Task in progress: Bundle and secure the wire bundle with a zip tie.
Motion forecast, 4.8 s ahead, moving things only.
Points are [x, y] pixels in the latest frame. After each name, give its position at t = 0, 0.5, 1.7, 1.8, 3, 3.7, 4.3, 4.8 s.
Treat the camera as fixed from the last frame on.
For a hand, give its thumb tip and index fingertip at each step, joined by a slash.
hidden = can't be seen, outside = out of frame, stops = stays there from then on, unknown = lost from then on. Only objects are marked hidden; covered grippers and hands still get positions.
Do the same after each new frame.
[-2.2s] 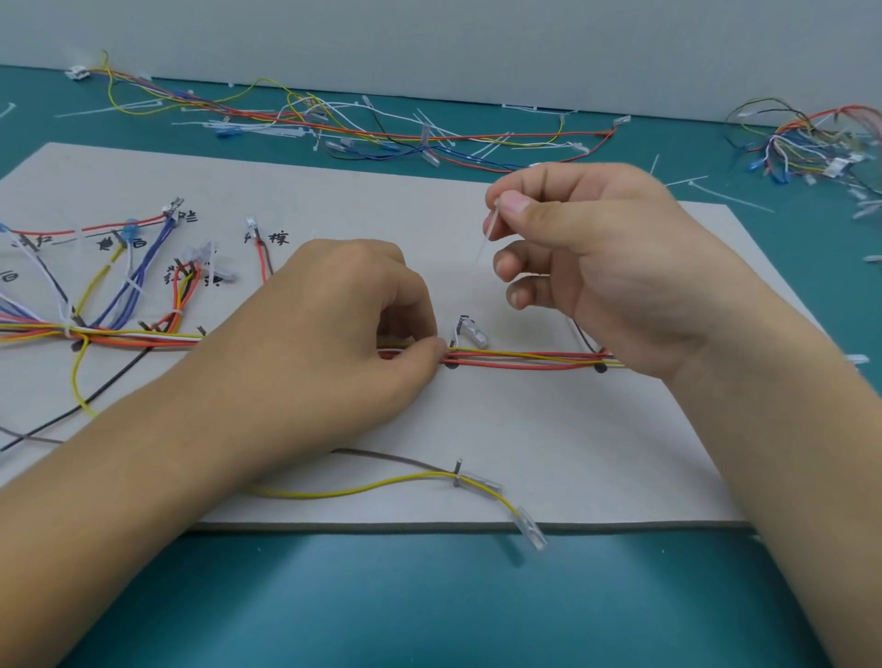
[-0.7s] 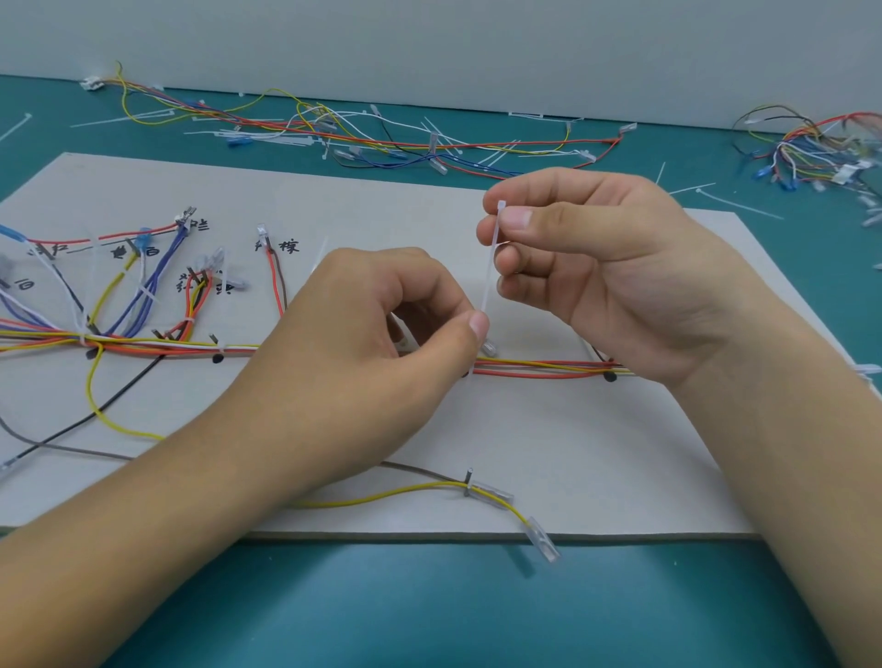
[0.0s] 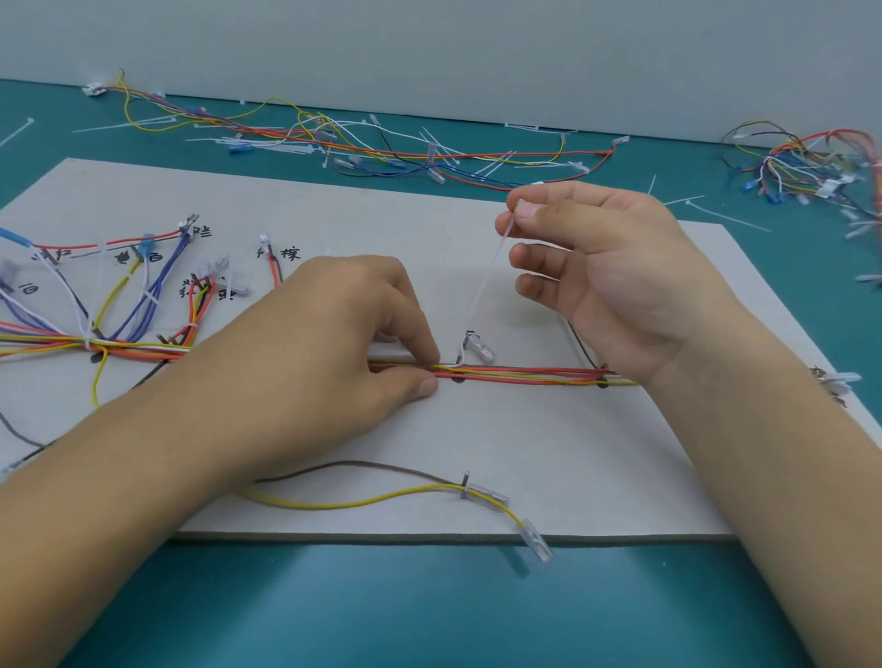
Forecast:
white zip tie: [485, 280] [452, 316] [447, 313] [450, 318] [466, 343] [459, 331] [458, 334] [446, 326]
multicolored wire harness: [400, 366] [441, 371] [473, 368] stops
left hand: [451, 373]/[447, 369] [435, 353]/[434, 354] [506, 415]/[467, 408] [490, 413]/[471, 409] [458, 366]/[472, 326] [442, 336]/[453, 295] [445, 341]/[450, 302] [448, 345]/[451, 319]
right hand: [520, 216]/[509, 207] [460, 267]/[449, 258] [449, 308]/[438, 310] [448, 310]/[438, 310] [462, 316]/[447, 314] [469, 323]/[465, 321] [465, 334]/[460, 329] [463, 348]/[458, 343]

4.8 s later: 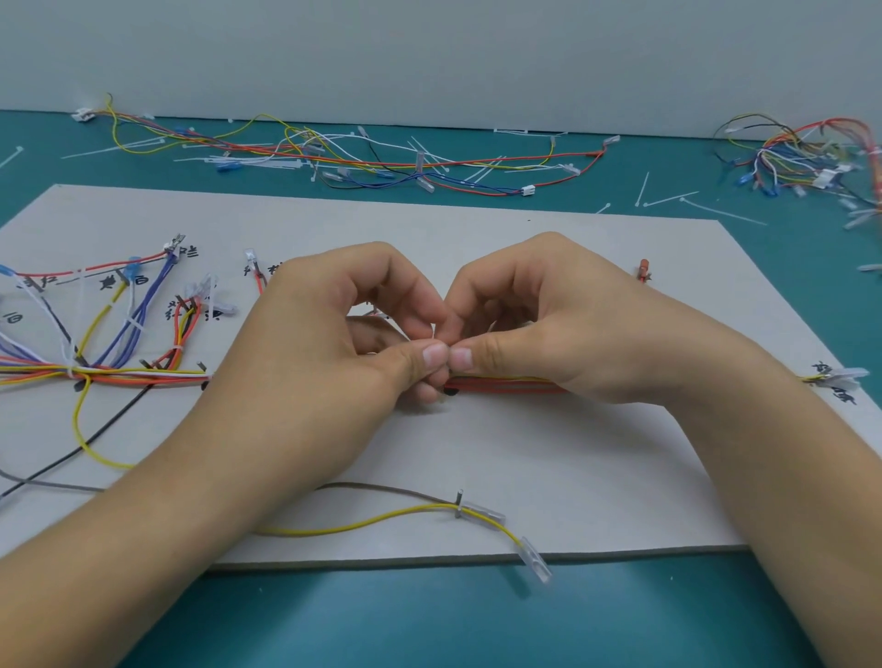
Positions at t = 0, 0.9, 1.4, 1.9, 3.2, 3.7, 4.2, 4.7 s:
white zip tie: [436, 337] [442, 355] [432, 356] [442, 339] [455, 319] [460, 315] [473, 319] [459, 326]
multicolored wire harness: [455, 383] [455, 383] [455, 383] [455, 383] [456, 384] [453, 384] [414, 381] [465, 382]
left hand: [438, 357]/[439, 331] [446, 360]/[430, 324] [451, 352]/[430, 314] [445, 339]/[434, 296] [442, 372]/[446, 325] [443, 373]/[447, 332] [454, 365]/[452, 375] [448, 359]/[454, 371]
right hand: [455, 359]/[448, 354] [453, 352]/[454, 345] [457, 335]/[454, 337] [456, 323]/[450, 331] [466, 268]/[463, 274] [487, 253]/[476, 259] [542, 283]/[561, 265] [549, 278]/[557, 276]

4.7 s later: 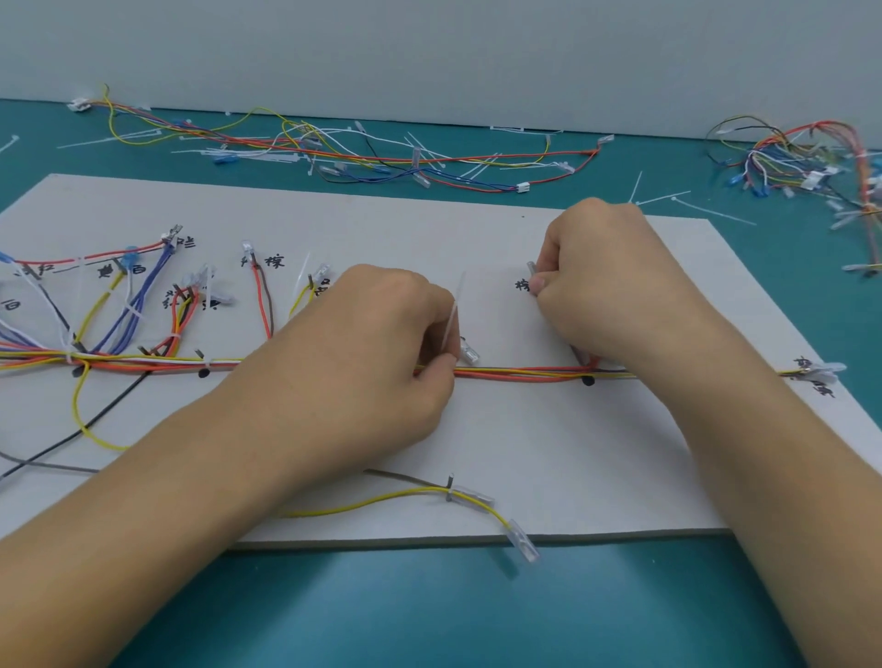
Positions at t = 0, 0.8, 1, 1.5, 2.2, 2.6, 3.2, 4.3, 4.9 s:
white zip tie: [452, 317] [420, 316] [354, 305] hidden hidden hidden hidden hidden hidden
white zip tie: [597, 206] [597, 206] [597, 206] [597, 206] [597, 206] [597, 206] [592, 211] [480, 248] [468, 289]
multicolored wire harness: [458, 372] [437, 375] [371, 367] [373, 369] [425, 384] [404, 384] [248, 377] [179, 373] [179, 373]
white labeled layout board: [387, 361] [364, 364] [303, 357] [265, 367] stops
left hand: [442, 349]/[447, 361] [412, 357]/[412, 374] [364, 358]/[376, 356] [435, 364]/[433, 349] [421, 370]/[415, 381] [470, 393]/[469, 379] [476, 378]/[476, 391] [444, 267]/[426, 251] [441, 297]/[441, 320]
right hand: [542, 273]/[549, 271] [514, 267]/[513, 257] [462, 260]/[466, 254] [524, 306]/[530, 307] [501, 343]/[504, 346] [501, 346]/[505, 349] [601, 206]/[595, 194] [484, 245]/[485, 250] [501, 283]/[480, 264]

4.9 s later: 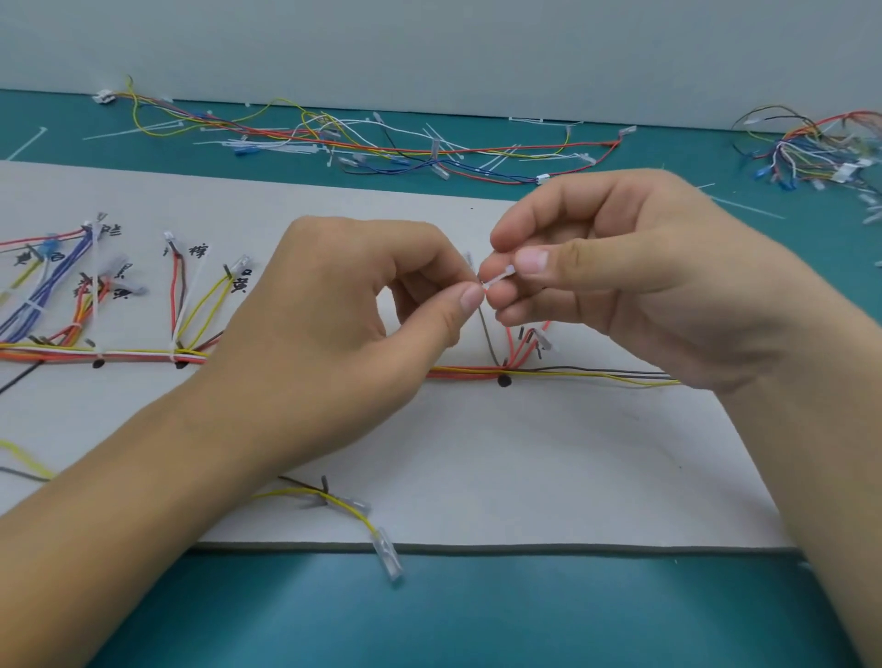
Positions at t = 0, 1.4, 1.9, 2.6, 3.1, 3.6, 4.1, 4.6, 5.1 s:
white zip tie: [493, 280] [484, 285] [488, 273] [525, 273] [493, 329] [498, 327] [528, 377] [519, 336] [509, 329]
multicolored wire harness: [204, 358] [204, 358] [204, 358] [258, 365] [242, 365] [278, 363] stops
left hand: [466, 287]/[466, 311] [473, 288]/[479, 320] [478, 280]/[479, 299] [483, 366]/[476, 374] [492, 393]/[491, 384] [555, 428]/[519, 402] [515, 362]/[493, 380] [513, 353]/[512, 370] [505, 349]/[497, 331]
right hand: [527, 274]/[505, 255] [503, 278]/[497, 271] [517, 256]/[506, 250] [544, 252]/[536, 249] [497, 315]/[487, 316] [504, 316]/[493, 319] [507, 326]/[498, 322] [518, 334]/[507, 329] [517, 341]/[509, 330]

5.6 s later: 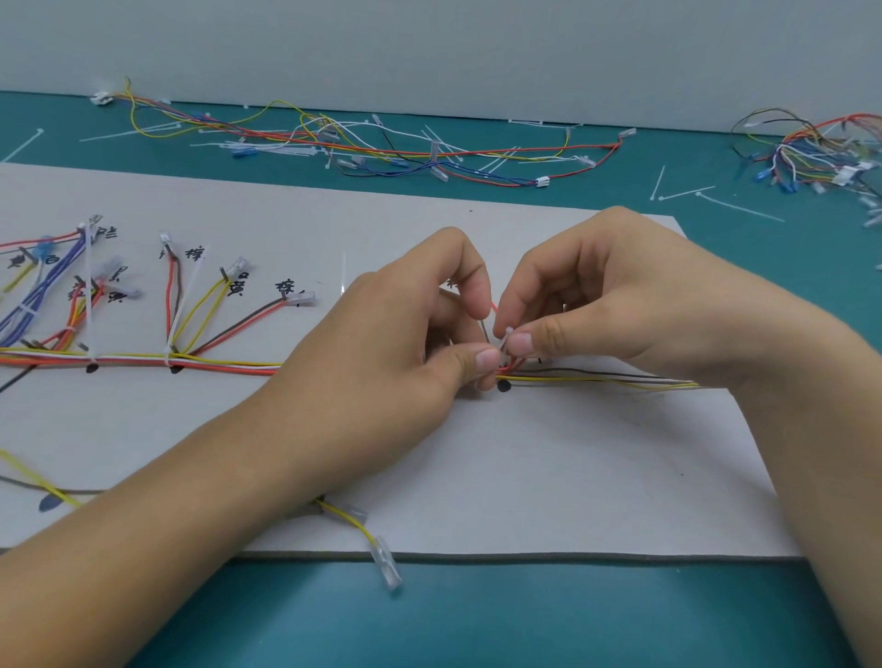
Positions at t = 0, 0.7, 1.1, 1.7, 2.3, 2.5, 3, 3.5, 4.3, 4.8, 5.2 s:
white zip tie: [503, 343] [504, 347] [505, 351] [488, 360] [490, 361] [495, 361] [500, 353] [507, 330] [513, 311] [518, 308] [500, 359]
multicolored wire harness: [273, 369] [273, 369] [273, 369] [273, 369] [273, 369] [273, 369] [273, 369] [276, 373] [277, 373] [272, 371] [375, 376]
left hand: [490, 346]/[477, 311] [502, 349]/[481, 315] [499, 347]/[480, 315] [508, 342]/[480, 309] [505, 347]/[478, 287] [506, 350]/[481, 287] [501, 342]/[496, 276] [501, 351]/[506, 278] [494, 358]/[501, 292] [503, 372]/[506, 308] [382, 360]/[375, 319]
right hand: [513, 348]/[509, 335] [511, 354]/[508, 343] [509, 361]/[509, 355] [514, 339]/[512, 341] [519, 333]/[507, 337] [521, 331]/[506, 336] [520, 327]/[507, 340] [528, 295]/[515, 309] [536, 252]/[526, 265] [541, 255]/[533, 270] [493, 336]/[488, 339]

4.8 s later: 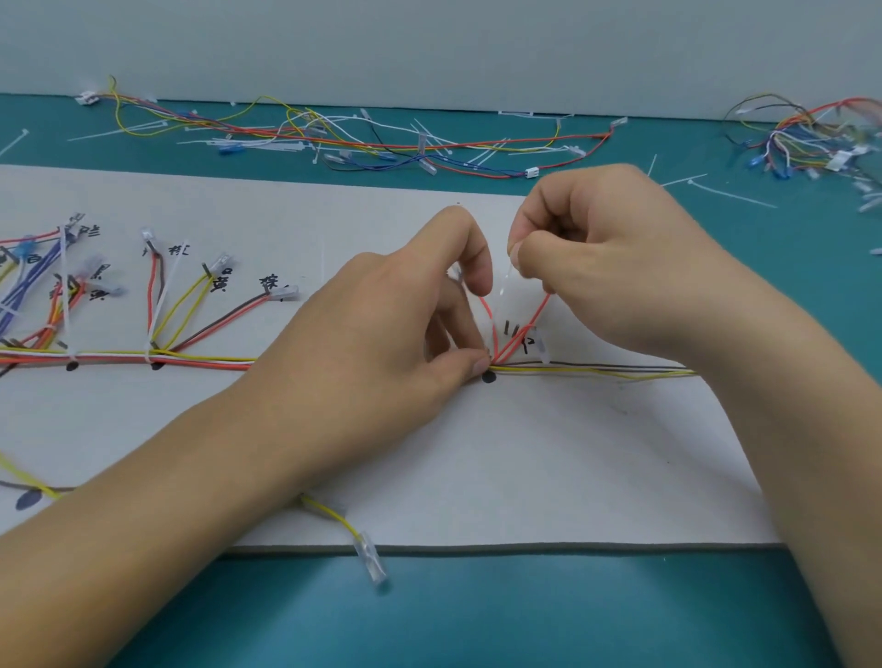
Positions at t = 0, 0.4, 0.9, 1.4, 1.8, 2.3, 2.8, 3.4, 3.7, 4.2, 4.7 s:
white zip tie: [324, 264] [324, 264] [307, 322] [400, 337] [471, 348] [457, 302] [542, 299] [548, 343] [548, 343] [548, 343] hidden
white zip tie: [502, 298] [482, 349] stops
multicolored wire harness: [248, 364] [356, 368] [345, 366] [463, 360] [391, 366] [387, 363] [481, 353] [481, 359] [479, 361] [437, 360] [419, 361]
white labeled layout board: [269, 348] [269, 348] [269, 357] [392, 351] [404, 347] [404, 345] [485, 335] [492, 340] stops
left hand: [487, 363]/[487, 297] [362, 351]/[356, 310] [340, 372]/[349, 347] [452, 354]/[445, 351] [329, 330]/[327, 288] [308, 372]/[316, 343] [416, 356]/[397, 333] [503, 513]/[467, 488] [447, 520]/[432, 478] [415, 520]/[435, 464] [347, 521]/[368, 488]
right hand: [524, 243]/[516, 258] [475, 326]/[470, 328] [468, 360]/[484, 362] [569, 355]/[556, 349] [466, 317]/[469, 307] [442, 359]/[475, 350] [531, 357]/[534, 338] [506, 275]/[514, 274] [498, 280]/[501, 279] [465, 458]/[469, 438] [425, 503]/[448, 492]

